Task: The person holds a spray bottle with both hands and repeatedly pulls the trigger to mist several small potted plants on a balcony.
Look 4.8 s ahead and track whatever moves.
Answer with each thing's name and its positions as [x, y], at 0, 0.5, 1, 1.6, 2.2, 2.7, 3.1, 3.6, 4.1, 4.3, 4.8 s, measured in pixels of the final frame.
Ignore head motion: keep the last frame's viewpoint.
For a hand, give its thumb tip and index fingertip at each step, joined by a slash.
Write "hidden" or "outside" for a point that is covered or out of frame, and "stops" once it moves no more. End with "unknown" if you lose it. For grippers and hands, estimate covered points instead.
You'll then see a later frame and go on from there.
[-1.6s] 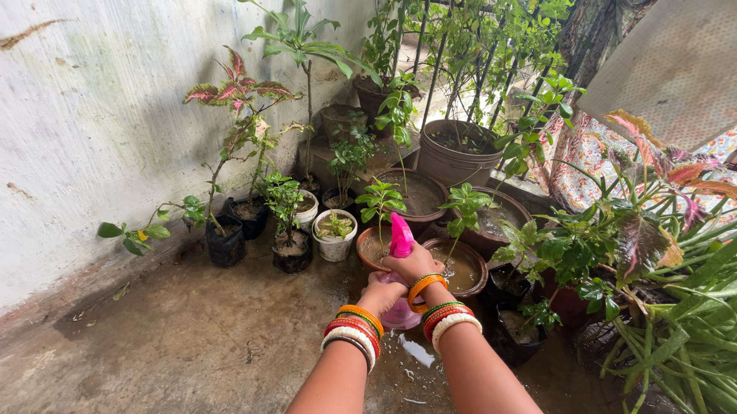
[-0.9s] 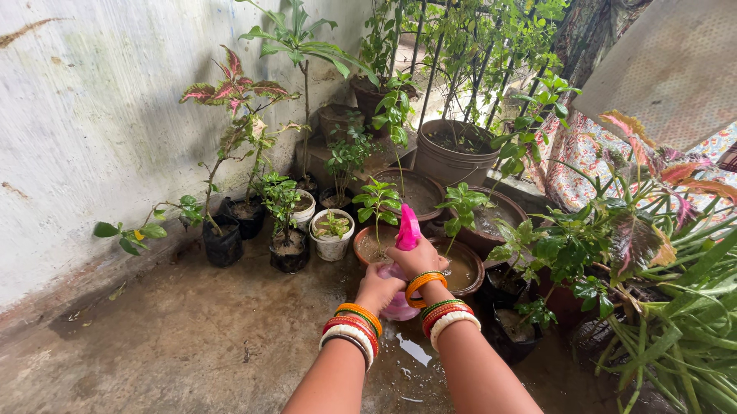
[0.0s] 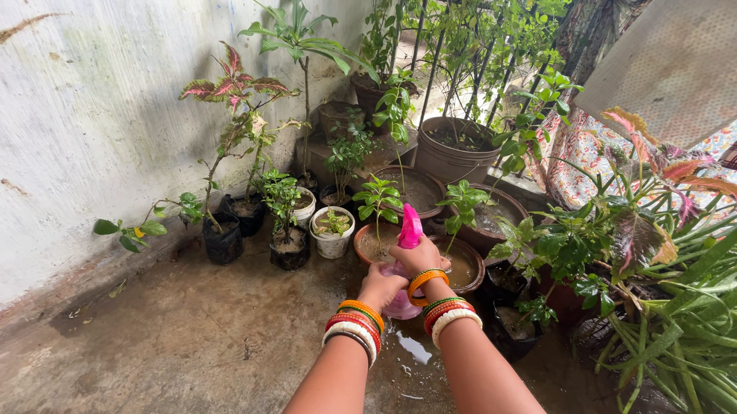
pink spray bottle: [404, 267] [400, 257] [397, 247] [344, 239] [314, 224] [298, 224] [296, 221] [306, 245] [306, 255] [303, 255] [295, 255]
left hand: [408, 281]/[386, 263] [395, 262]/[389, 253] [401, 260]/[387, 242] [347, 244]/[352, 239] [309, 231]/[317, 225] [298, 230]/[309, 235] [297, 227]/[312, 232] [308, 253]/[312, 241] [307, 259]/[315, 260] [299, 255]/[302, 259] [299, 257]/[305, 256]
right hand: [392, 251]/[402, 242] [386, 242]/[399, 230] [382, 230]/[399, 206] [327, 215]/[345, 201] [299, 204]/[318, 182] [283, 210]/[301, 188] [282, 203]/[296, 178] [289, 232]/[302, 213] [291, 240]/[306, 234] [289, 240]/[304, 234] [282, 242]/[294, 236]

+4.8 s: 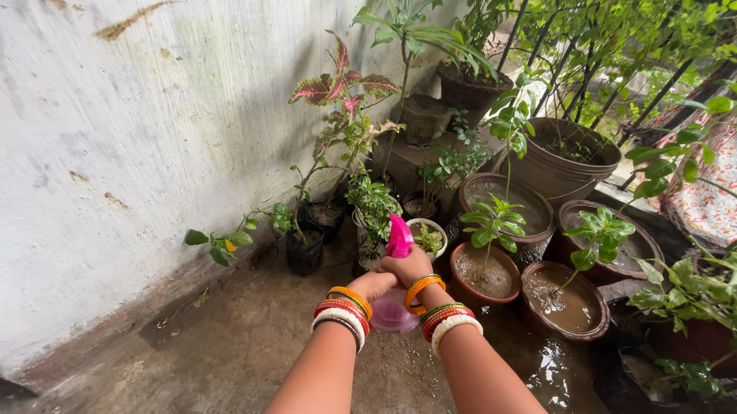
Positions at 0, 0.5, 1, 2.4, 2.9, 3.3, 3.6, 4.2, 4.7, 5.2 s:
left hand: [404, 283]/[403, 277] [396, 278]/[399, 275] [405, 281]/[396, 280] [417, 284]/[410, 283] [416, 285]/[411, 285] [411, 283]/[404, 282] [400, 277]/[397, 277] [395, 274]/[400, 268] [394, 292]/[380, 268] [394, 292]/[396, 280]
right hand: [384, 263]/[393, 255] [383, 260]/[392, 254] [385, 265]/[393, 256] [392, 266]/[396, 258] [393, 266]/[397, 257] [388, 265]/[395, 257] [379, 260]/[387, 252] [377, 258]/[384, 249] [370, 273]/[385, 237] [366, 273]/[386, 251]

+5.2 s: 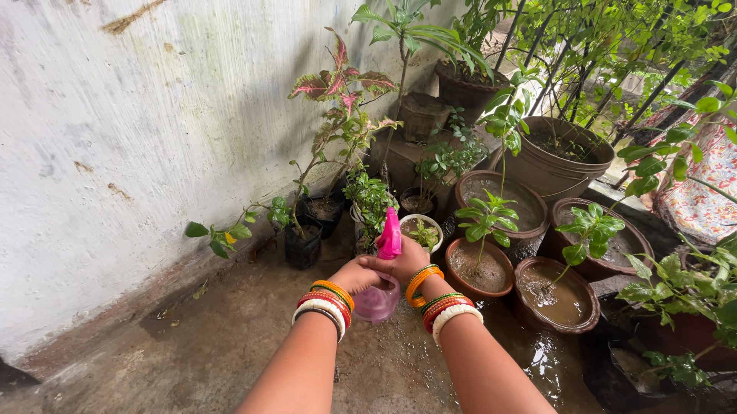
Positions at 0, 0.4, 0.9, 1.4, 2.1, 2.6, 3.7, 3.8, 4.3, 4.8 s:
pink spray bottle: [381, 270] [384, 264] [401, 236] [410, 253] [399, 256] [394, 264] [387, 285] stops
left hand: [390, 285]/[393, 273] [390, 276]/[397, 270] [415, 252]/[403, 223] [430, 270]/[425, 248] [406, 270]/[407, 256] [394, 276]/[392, 259] [392, 289]/[397, 280] stops
right hand: [363, 265]/[383, 244] [369, 256]/[384, 238] [389, 217]/[404, 186] [399, 217]/[411, 189] [382, 250]/[406, 209] [378, 261]/[399, 233] [370, 276]/[382, 255] stops

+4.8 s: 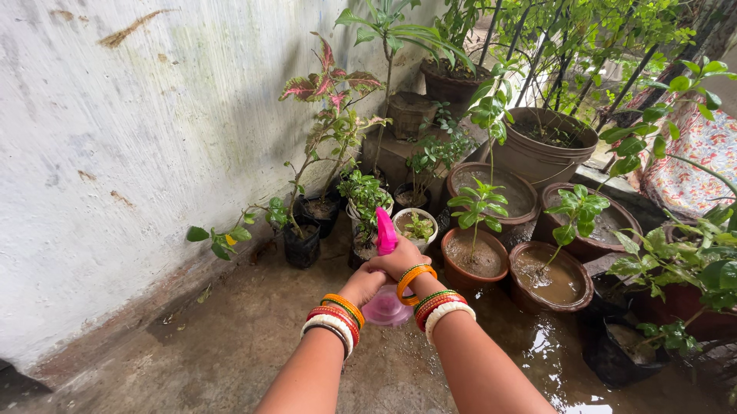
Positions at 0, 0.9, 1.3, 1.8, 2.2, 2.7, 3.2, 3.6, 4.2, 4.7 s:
pink spray bottle: [386, 273] [381, 270] [383, 272] [422, 285] [448, 299] [441, 297] [408, 235] [371, 199] [361, 207] [355, 219]
left hand: [389, 276]/[399, 269] [383, 275]/[394, 265] [386, 276]/[396, 269] [425, 290]/[430, 285] [451, 305]/[455, 298] [442, 300]/[446, 295] [418, 251]/[398, 224] [383, 204]/[328, 194] [362, 219]/[337, 209] [356, 231]/[331, 220]
right hand: [369, 265]/[381, 245] [363, 264]/[374, 239] [364, 266]/[376, 241] [407, 275]/[417, 255] [435, 288]/[445, 272] [429, 285]/[437, 269] [392, 230]/[407, 194] [358, 183]/[368, 156] [343, 193]/[354, 169] [338, 206]/[353, 176]

